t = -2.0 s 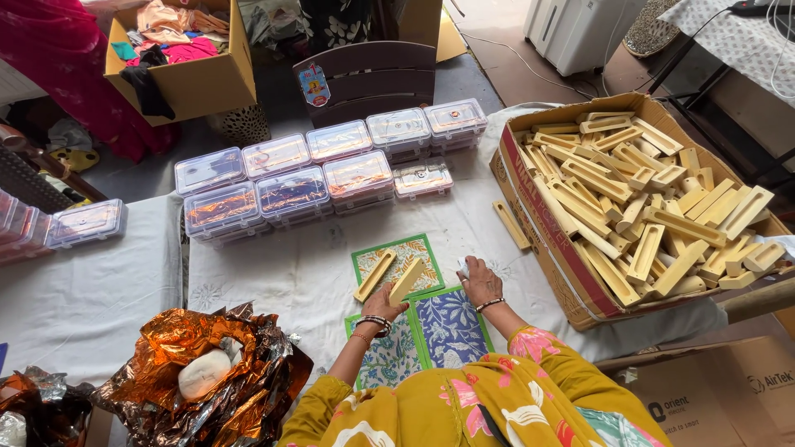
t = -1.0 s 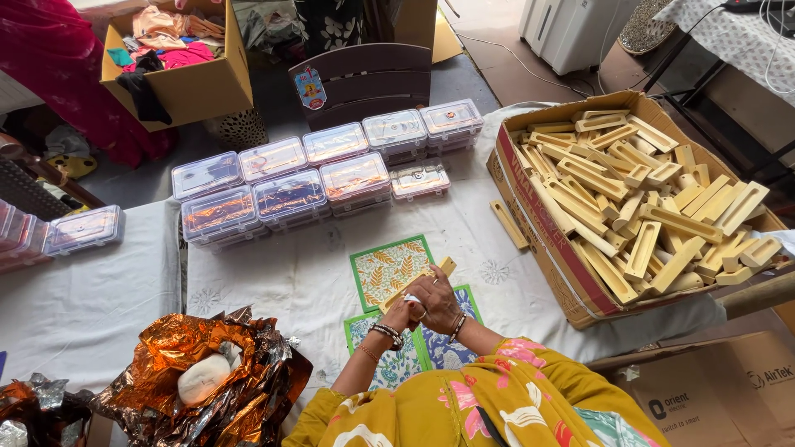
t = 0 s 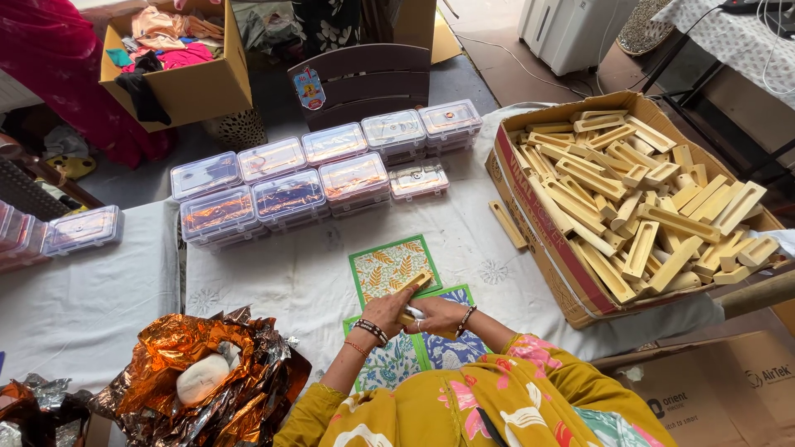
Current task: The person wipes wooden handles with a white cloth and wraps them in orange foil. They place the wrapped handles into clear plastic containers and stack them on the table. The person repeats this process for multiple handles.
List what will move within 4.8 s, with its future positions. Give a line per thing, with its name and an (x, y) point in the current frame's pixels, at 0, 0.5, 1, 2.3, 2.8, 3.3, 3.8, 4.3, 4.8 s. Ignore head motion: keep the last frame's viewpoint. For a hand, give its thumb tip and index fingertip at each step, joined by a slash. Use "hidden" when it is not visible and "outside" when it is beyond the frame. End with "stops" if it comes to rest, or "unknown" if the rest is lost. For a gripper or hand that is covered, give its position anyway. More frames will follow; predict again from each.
pair of wooden handles: (420, 304) (404, 291) (412, 297) (401, 288) (415, 296) (407, 286) (423, 282) (432, 290) (438, 287)
white wiping cloth: (415, 314) (443, 268) (433, 283) (437, 270) (447, 273) (496, 299) (430, 279) (455, 259) (450, 308)
left hand: (408, 325)/(415, 285) (392, 309)/(384, 304) (415, 324)/(406, 320) (400, 318)/(388, 292) (419, 331)/(416, 306) (400, 312)/(386, 293) (424, 296)/(422, 306) (426, 310)/(424, 318) (430, 323)/(409, 290)
right hand: (406, 333)/(409, 320) (429, 273)/(446, 271) (431, 274)/(437, 283) (423, 271)/(437, 266) (445, 262)/(448, 274) (458, 301)/(460, 280) (432, 278)/(427, 269) (457, 246)/(453, 254) (424, 284)/(430, 272)

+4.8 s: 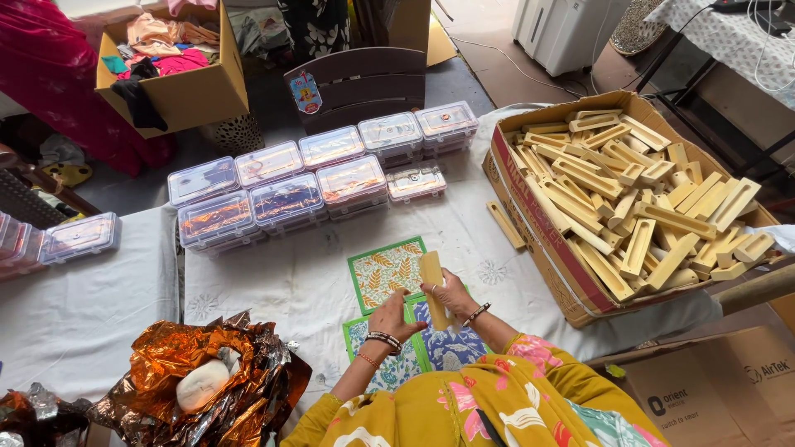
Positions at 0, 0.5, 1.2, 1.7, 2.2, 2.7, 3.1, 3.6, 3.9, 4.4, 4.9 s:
pair of wooden handles: (435, 289) (427, 323) (422, 310) (418, 285) (424, 324) (393, 290) (415, 306) (412, 306) (423, 300) (406, 284) (408, 310)
white wiping cloth: (447, 310) hidden hidden (429, 299) (417, 310) (445, 266) (446, 265) (448, 265) (409, 317) (428, 293) (418, 310)
left hand: (428, 326)/(406, 293) (401, 324)/(416, 286) (424, 344)/(423, 325) (432, 321)/(412, 292) (408, 322)/(418, 280) (385, 315)/(371, 309) (424, 340)/(416, 326) (418, 345)/(413, 323) (421, 344)/(417, 325) (425, 325)/(407, 289) (401, 327)/(412, 280)
right hand: (422, 287)/(427, 274) (426, 335)/(423, 324) (415, 301)/(422, 303) (433, 264)/(420, 270) (410, 331)/(411, 317) (428, 276)/(437, 279) (411, 303)/(404, 282) (435, 257)/(439, 258) (400, 309)/(403, 306) (433, 262)/(420, 267) (409, 335)/(407, 314)

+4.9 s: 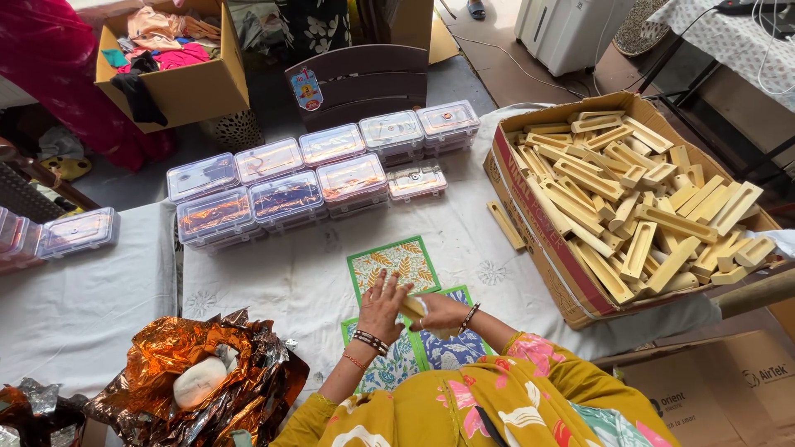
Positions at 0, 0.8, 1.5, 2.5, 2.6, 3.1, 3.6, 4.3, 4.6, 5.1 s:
pair of wooden handles: (410, 307) (403, 289) (397, 290) (430, 262) (432, 264) (428, 291) (407, 310) (392, 270) (384, 275) (396, 277)
white wiping cloth: (420, 307) (492, 275) (497, 284) (507, 286) (507, 286) (507, 286) (507, 286) (507, 286) (507, 286) (411, 221)
left hand: (403, 323)/(414, 276) (394, 309)/(382, 292) (394, 309)/(388, 304) (436, 274)/(428, 264) (438, 274)/(433, 261) (438, 289)/(416, 280) (410, 300)/(405, 297) (342, 349)/(333, 339) (244, 370)/(234, 362) (225, 375)/(216, 371)
right hand: (410, 331)/(409, 311) (483, 296)/(496, 267) (485, 309)/(490, 281) (449, 265)/(437, 258) (452, 266)/(437, 261) (445, 296)/(433, 286) (422, 331)/(403, 308) (397, 292)/(400, 274) (401, 279)/(399, 268) (438, 252)/(439, 241)

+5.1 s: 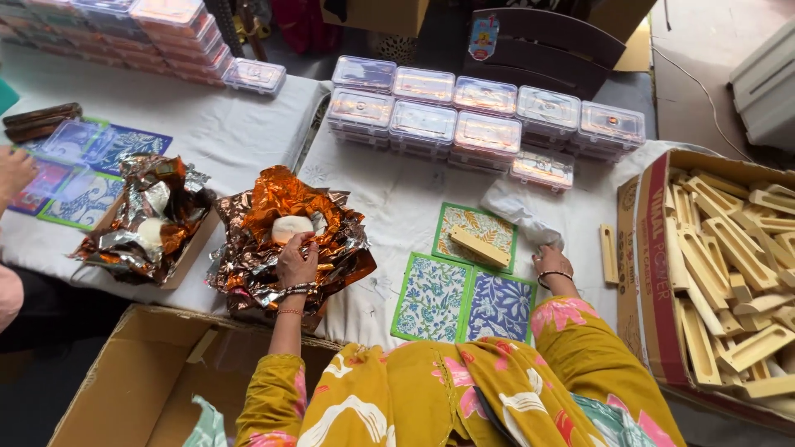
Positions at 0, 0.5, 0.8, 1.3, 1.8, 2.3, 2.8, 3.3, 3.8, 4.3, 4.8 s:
white wiping cloth: (522, 214) (507, 237) (478, 297) (503, 298) (720, 320) (696, 333) (696, 327) (696, 300) (692, 283) (699, 284) (692, 278)
left hand: (317, 243)/(311, 236) (425, 266)/(426, 244) (471, 279)/(479, 260) (498, 309)/(506, 279) (471, 296)/(472, 282) (458, 304)/(457, 295) (453, 301)/(456, 296) (452, 301)/(456, 297) (450, 298)/(455, 295) (437, 300)/(441, 294) (363, 240)/(364, 229)
right hand: (532, 254)/(539, 246) (507, 279)/(508, 277) (505, 325)/(503, 320) (512, 326)/(511, 305) (689, 335)/(730, 328) (668, 335)/(696, 351) (690, 335)/(696, 341) (671, 300)/(686, 309) (660, 286)/(680, 290) (664, 297)/(700, 288) (499, 263)/(503, 248)

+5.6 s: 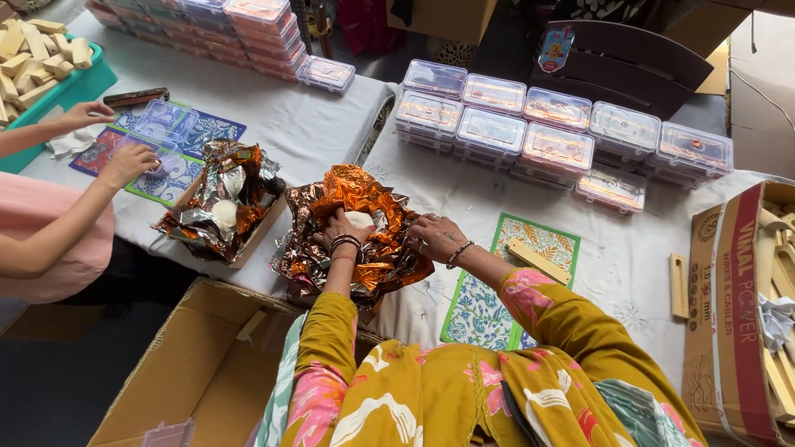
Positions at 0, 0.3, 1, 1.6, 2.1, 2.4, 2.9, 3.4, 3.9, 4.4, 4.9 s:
pair of wooden handles: (538, 262) (538, 262) (538, 262) (538, 262) (538, 262) (538, 262) (538, 262) (538, 262) (538, 262) (539, 265) (598, 253)
orange and silver foil sheet: (352, 190) (347, 187) (367, 203) (525, 214) (528, 244) (545, 264) (569, 269) (564, 253) (544, 246) (485, 232) (502, 239)
smooth white stone: (358, 222) (350, 216) (342, 215) (355, 223) (345, 229) stops
left hand: (376, 230)/(340, 210) (366, 218)/(336, 211) (350, 213)/(333, 211) (372, 224)/(344, 206) (528, 261)/(522, 257) (537, 258)/(539, 260) (567, 268)/(563, 267) (539, 258)/(527, 263) (502, 253)/(500, 254) (462, 251)/(461, 253) (497, 269)/(494, 274)
right hand: (410, 244)/(411, 235) (387, 237)/(387, 218) (406, 232)/(399, 238) (551, 223)/(545, 218) (536, 274)/(537, 267) (577, 287)/(572, 276) (620, 304)/(609, 294) (621, 272)/(613, 273) (619, 245)/(613, 247) (545, 283)/(553, 257) (596, 274)/(604, 259)

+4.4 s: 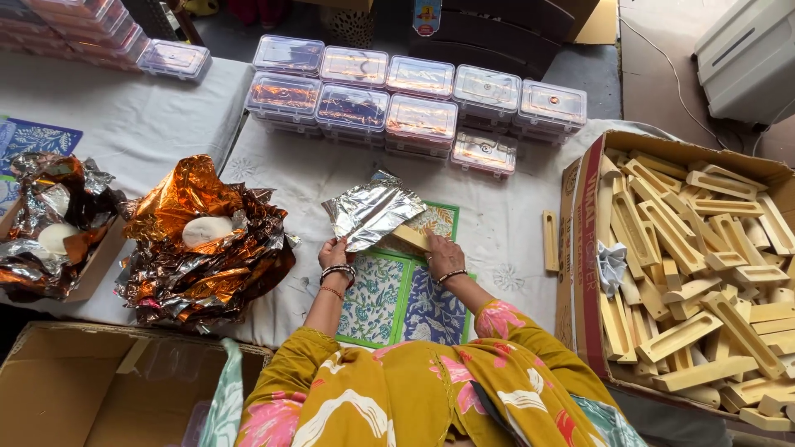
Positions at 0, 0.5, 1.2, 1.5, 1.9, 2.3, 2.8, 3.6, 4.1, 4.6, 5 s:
pair of wooden handles: (411, 238) (460, 220) (406, 242) (406, 242) (413, 250) (415, 247) (410, 255) (412, 249) (415, 255) stops
orange and silver foil sheet: (374, 211) (392, 216) (420, 217) (420, 227) (422, 239) (417, 234) (423, 246) (425, 222) (432, 245) stops
left hand: (343, 234)/(343, 237) (383, 247)/(381, 252) (394, 263)/(395, 250) (389, 267)/(391, 260) (394, 262)/(398, 252) (403, 262)/(403, 232) (400, 273)/(399, 247) (397, 271)/(406, 256) (404, 255)/(399, 247) (394, 259)/(398, 250) (402, 253)/(398, 243)
right hand: (423, 255)/(428, 229) (464, 240)/(472, 224) (427, 258)/(426, 236) (427, 260)/(427, 239) (425, 264)/(428, 247) (433, 267)/(427, 239) (426, 264)/(429, 252) (432, 264)/(425, 242) (430, 268)/(429, 258) (430, 265)/(431, 258) (425, 270)/(431, 250)

